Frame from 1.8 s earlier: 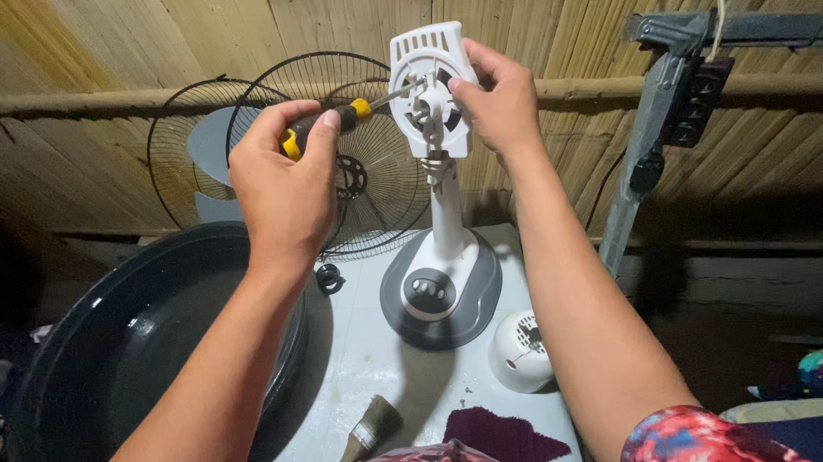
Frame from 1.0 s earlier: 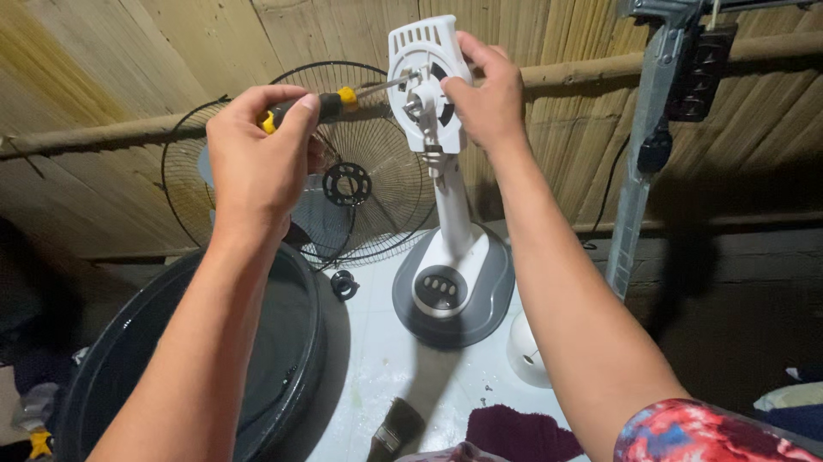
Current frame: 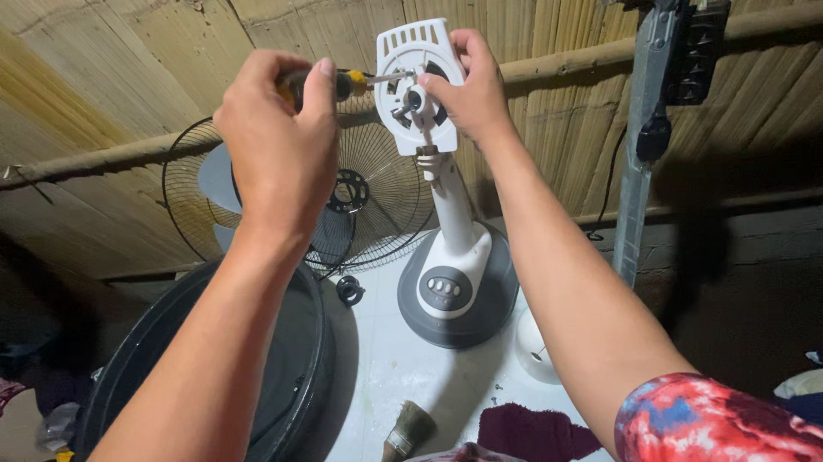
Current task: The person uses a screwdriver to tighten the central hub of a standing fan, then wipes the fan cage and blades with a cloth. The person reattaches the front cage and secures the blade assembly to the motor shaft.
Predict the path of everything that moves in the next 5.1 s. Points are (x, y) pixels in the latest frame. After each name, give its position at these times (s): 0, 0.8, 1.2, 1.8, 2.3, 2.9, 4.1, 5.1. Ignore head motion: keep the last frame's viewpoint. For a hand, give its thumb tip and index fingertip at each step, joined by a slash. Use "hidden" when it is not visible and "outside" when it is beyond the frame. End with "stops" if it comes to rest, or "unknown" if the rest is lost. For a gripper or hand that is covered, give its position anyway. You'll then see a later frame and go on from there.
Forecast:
yellow and black screwdriver: (347, 82) (346, 71) (356, 75) (344, 86) (319, 81) (334, 87) (347, 87) (336, 75)
left hand: (321, 60)/(306, 72) (336, 79)/(305, 37) (355, 48)/(322, 47) (335, 60)/(309, 60) (332, 70)/(305, 62) (334, 106)/(322, 60) (349, 76)/(313, 31) (334, 78)/(303, 39)
right hand: (426, 80)/(444, 43) (432, 78)/(448, 50) (433, 79)/(445, 51) (428, 79)/(443, 55) (430, 76)/(446, 53) (432, 82)/(433, 65) stops

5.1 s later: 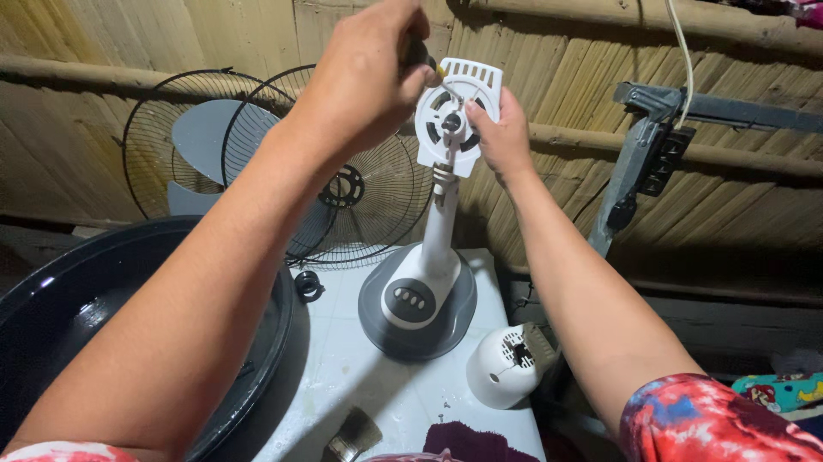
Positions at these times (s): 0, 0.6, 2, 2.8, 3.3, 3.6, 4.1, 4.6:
yellow and black screwdriver: (432, 71) (438, 82) (421, 94) (422, 98) (423, 96) (425, 92) (433, 89) (443, 85)
left hand: (430, 72)/(417, 32) (430, 70)/(431, 11) (423, 74)/(416, 100) (416, 110)/(415, 96) (417, 99)/(419, 94) (417, 34)/(387, 63) (451, 67)/(412, 63) (437, 85)/(453, 42)

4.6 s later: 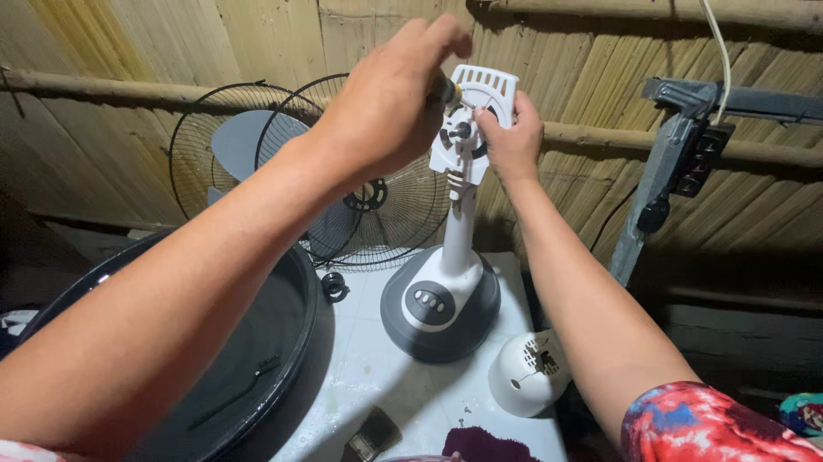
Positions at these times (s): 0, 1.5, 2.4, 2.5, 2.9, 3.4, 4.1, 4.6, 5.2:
yellow and black screwdriver: (449, 91) (451, 85) (433, 106) (451, 104) (398, 126) (369, 345) (389, 377) (405, 323) (412, 234)
small metal screw: (460, 422) (460, 422) (460, 422) (460, 422) (460, 422) (460, 422) (460, 331) (460, 269) (473, 193)
left hand: (444, 92)/(458, 50) (450, 92)/(467, 37) (421, 118)/(426, 114) (416, 118)/(411, 116) (387, 157)/(383, 138) (362, 369)/(362, 352) (387, 397)/(383, 382) (401, 347)/(396, 331) (405, 254)/(396, 236)
right hand: (481, 111)/(490, 101) (486, 110)/(496, 101) (483, 108)/(494, 94) (485, 109)/(495, 96) (483, 131)/(502, 108) (451, 297)/(455, 293) (474, 379)/(478, 379) (476, 276)/(472, 267) (495, 191)/(487, 197)

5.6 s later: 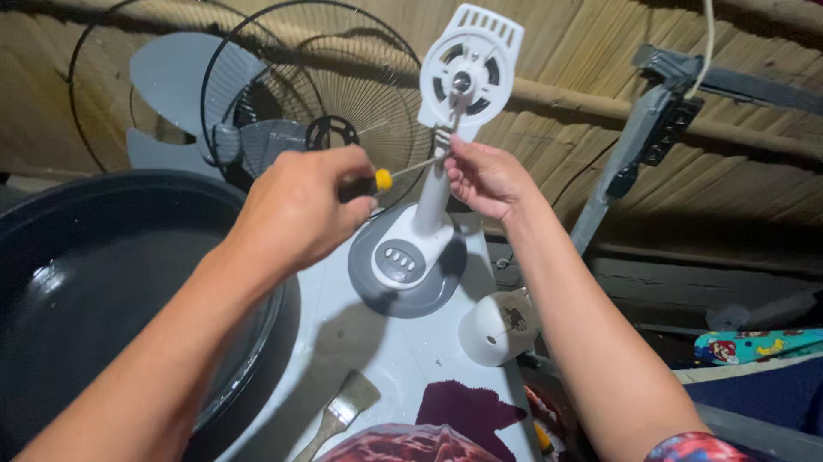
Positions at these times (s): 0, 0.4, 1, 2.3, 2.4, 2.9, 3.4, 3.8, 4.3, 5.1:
yellow and black screwdriver: (379, 181) (373, 160) (369, 148) (408, 119) (408, 118) (405, 117) (406, 116) (410, 114) (420, 115) (455, 108)
small metal screw: (447, 154) (443, 125) (443, 116) (447, 96) (428, 95) (425, 95) (429, 94) (430, 93) (449, 101) (497, 110)
left hand: (369, 204)/(365, 176) (368, 183)/(359, 158) (361, 168)/(355, 141) (398, 129)/(394, 114) (400, 126)/(395, 112) (397, 126)/(393, 111) (400, 125)/(394, 112) (401, 122)/(395, 110) (414, 125)/(406, 114) (443, 113)/(424, 105)
right hand: (459, 139)/(455, 151) (463, 114)/(459, 126) (465, 103)/(462, 115) (467, 107)/(458, 107) (471, 117)/(462, 124) (477, 113)/(491, 114) (483, 112)/(488, 103) (480, 110)/(484, 99) (482, 115)/(485, 106) (464, 108)/(482, 102)

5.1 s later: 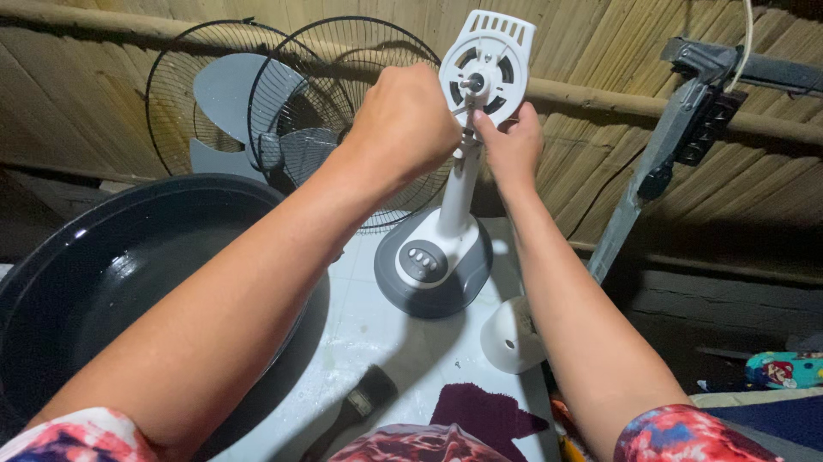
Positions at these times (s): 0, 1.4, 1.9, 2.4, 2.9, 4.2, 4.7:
yellow and black screwdriver: (455, 112) (436, 92) (437, 92) (436, 83) (436, 91) (415, 108) (393, 105)
small metal screw: (468, 108) hidden (467, 96) (468, 92) hidden (441, 102) hidden
left hand: (443, 117)/(427, 110) (455, 90)/(423, 64) (435, 96)/(416, 46) (438, 79)/(410, 34) (439, 103)/(423, 79) (410, 109)/(379, 91) (413, 97)/(391, 92)
right hand: (477, 114)/(497, 107) (478, 112)/(517, 68) (480, 109)/(520, 68) (481, 108)/(521, 64) (479, 108)/(520, 64) (481, 111)/(524, 68) (481, 109)/(515, 67)

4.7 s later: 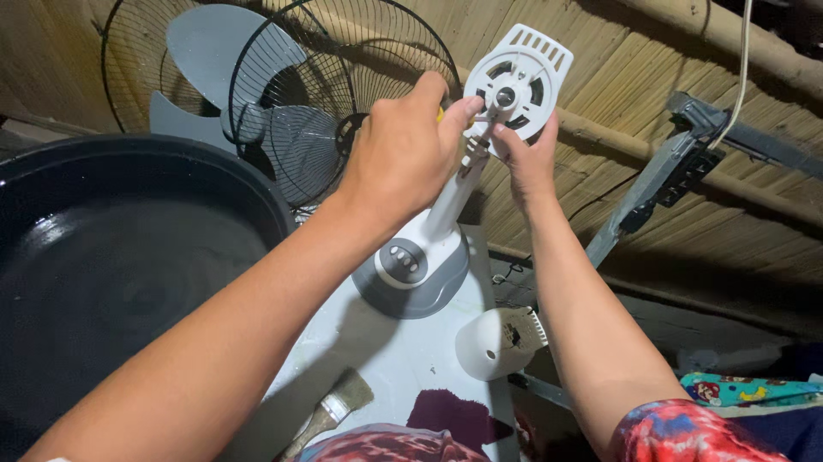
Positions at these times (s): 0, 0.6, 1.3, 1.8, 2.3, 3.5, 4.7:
yellow and black screwdriver: (442, 115) (452, 119) (477, 113) (461, 120) (464, 118) (476, 120) (471, 111)
left hand: (467, 113)/(442, 102) (469, 133)/(444, 123) (479, 127)/(473, 88) (458, 108)/(431, 89) (457, 97)/(444, 91) (475, 111)/(439, 89) (496, 108)/(468, 79)

